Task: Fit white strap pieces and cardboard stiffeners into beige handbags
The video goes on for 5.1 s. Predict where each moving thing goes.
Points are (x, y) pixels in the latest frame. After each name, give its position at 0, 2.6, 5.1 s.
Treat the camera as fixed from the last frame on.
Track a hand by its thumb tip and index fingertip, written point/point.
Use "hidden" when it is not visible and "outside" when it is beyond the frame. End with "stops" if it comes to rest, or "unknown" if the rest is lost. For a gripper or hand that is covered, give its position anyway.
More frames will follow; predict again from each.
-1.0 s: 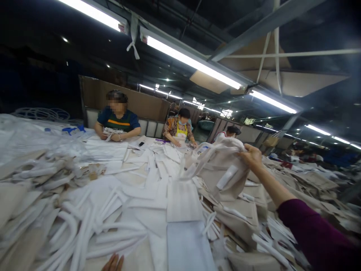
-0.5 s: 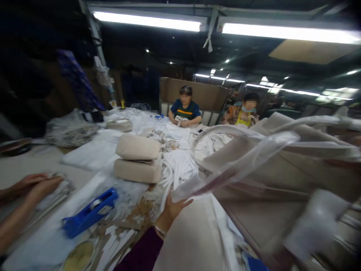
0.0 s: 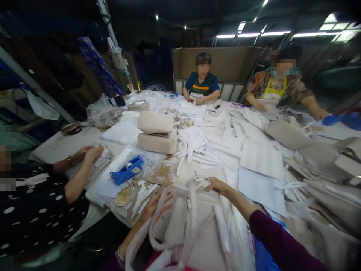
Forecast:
beige handbag with wrapped strap: (197, 230) (201, 206) (201, 206)
left hand: (161, 199)/(164, 192) (169, 167)/(164, 163) (223, 230)/(241, 230)
right hand: (207, 191)/(205, 186) (241, 184)/(244, 178) (283, 148)/(278, 147)

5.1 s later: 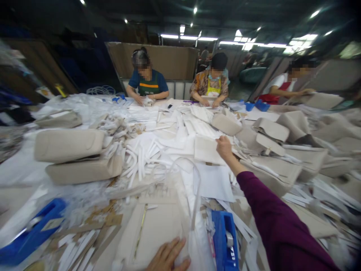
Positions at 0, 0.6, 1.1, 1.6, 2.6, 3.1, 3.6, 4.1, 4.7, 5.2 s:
white foam sheet: (209, 150) (149, 231) (141, 228) (147, 228) (158, 213) (158, 209) (146, 228) (152, 227) stops
left hand: (177, 267)/(192, 261) (126, 249)/(135, 236) (131, 221)/(133, 205) (132, 222)/(136, 207) (143, 224)/(153, 217) (142, 221)/(151, 220) (121, 233)/(129, 219) outside/(140, 237) (153, 249)/(160, 233) (155, 250)/(162, 232)
right hand: (220, 145)/(217, 143) (168, 243)/(155, 238) (146, 254)/(139, 247) (149, 270)/(146, 242) (166, 219)/(166, 224) (166, 220)/(164, 222) (152, 255)/(139, 248) (150, 257)/(143, 245) (164, 263)/(147, 257) outside/(173, 259)

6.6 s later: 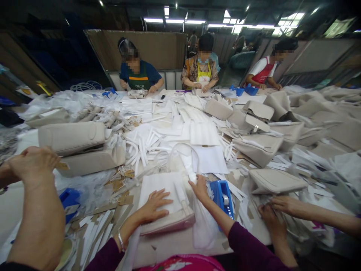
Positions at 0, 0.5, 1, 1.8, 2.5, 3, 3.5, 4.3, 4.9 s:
left hand: (168, 213)/(173, 202) (167, 205)/(171, 193) (184, 193)/(181, 189) (163, 176)/(162, 169) (168, 159)/(165, 163) (160, 162)/(166, 168) (160, 166)/(166, 168) (174, 200)/(176, 199) (164, 169)/(164, 163)
right hand: (191, 181)/(196, 176) (204, 174)/(200, 161) (191, 249)/(177, 228) (186, 160)/(183, 158) (175, 140)/(181, 144) (167, 181)/(169, 172) (169, 204)/(168, 196) (170, 164)/(170, 163) (181, 189)/(177, 195)

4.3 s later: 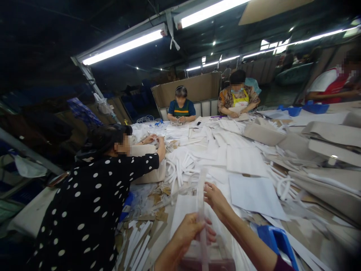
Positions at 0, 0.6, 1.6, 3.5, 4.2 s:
left hand: (208, 223)/(210, 224) (199, 188)/(200, 183) (201, 201)/(205, 198) (187, 214)/(194, 212) (196, 209)/(200, 207)
right hand: (205, 185)/(205, 184) (216, 215)/(212, 222) (207, 209)/(203, 211) (189, 232)/(190, 230) (193, 223)/(191, 219)

